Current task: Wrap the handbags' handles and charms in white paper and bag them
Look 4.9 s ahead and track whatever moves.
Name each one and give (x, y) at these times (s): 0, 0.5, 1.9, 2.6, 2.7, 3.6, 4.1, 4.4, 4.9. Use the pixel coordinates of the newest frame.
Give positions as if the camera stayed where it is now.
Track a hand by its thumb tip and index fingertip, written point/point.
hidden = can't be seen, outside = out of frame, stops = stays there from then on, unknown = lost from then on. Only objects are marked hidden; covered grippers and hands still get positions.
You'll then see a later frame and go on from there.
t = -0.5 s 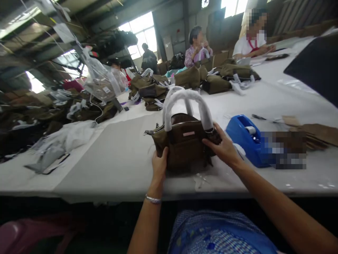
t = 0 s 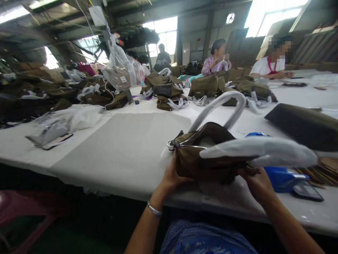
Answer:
olive handbag with white-wrapped handles: (209, 157) (219, 157) (213, 145) stops
left hand: (193, 182)/(176, 149) (187, 173)/(183, 151) (154, 137)/(152, 136) (158, 151)/(155, 148) (158, 151)/(156, 150) (161, 155)/(157, 154) (159, 152)/(157, 152) (171, 180)/(164, 160) (165, 172)/(163, 165)
right hand: (235, 167)/(239, 157) (248, 187)/(243, 182) (192, 158)/(185, 149) (192, 160)/(184, 156) (192, 161)/(184, 157) (192, 163)/(184, 159) (189, 164)/(183, 160) (190, 169)/(185, 164) (194, 169)/(187, 165)

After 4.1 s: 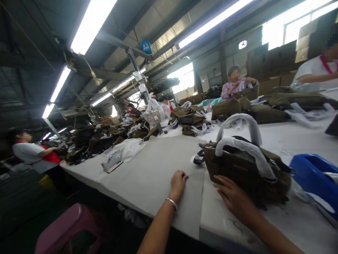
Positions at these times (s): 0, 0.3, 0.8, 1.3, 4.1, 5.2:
large off-white paper sheet: (158, 176) (156, 177) (159, 173) (163, 169) (167, 192) (213, 176)
left hand: (188, 176)/(186, 176) (203, 208)/(194, 185) (196, 198)/(193, 190) (193, 190)/(192, 190) (155, 169)/(152, 168) (230, 144)/(226, 147)
right hand: (219, 190)/(212, 185) (222, 197)/(216, 191) (226, 196)/(218, 192) (227, 195)/(219, 190) (186, 182)/(182, 183) unknown

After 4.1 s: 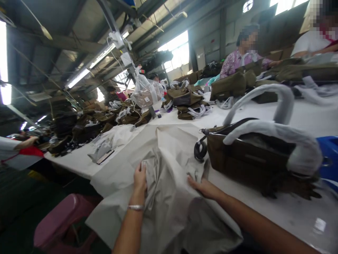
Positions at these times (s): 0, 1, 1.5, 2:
olive handbag with white-wrapped handles: (256, 161) (249, 160) hidden hidden
large off-white paper sheet: (164, 187) (237, 168) (337, 141) (323, 139)
left hand: (149, 160)/(146, 159) (254, 130)/(242, 134) unknown

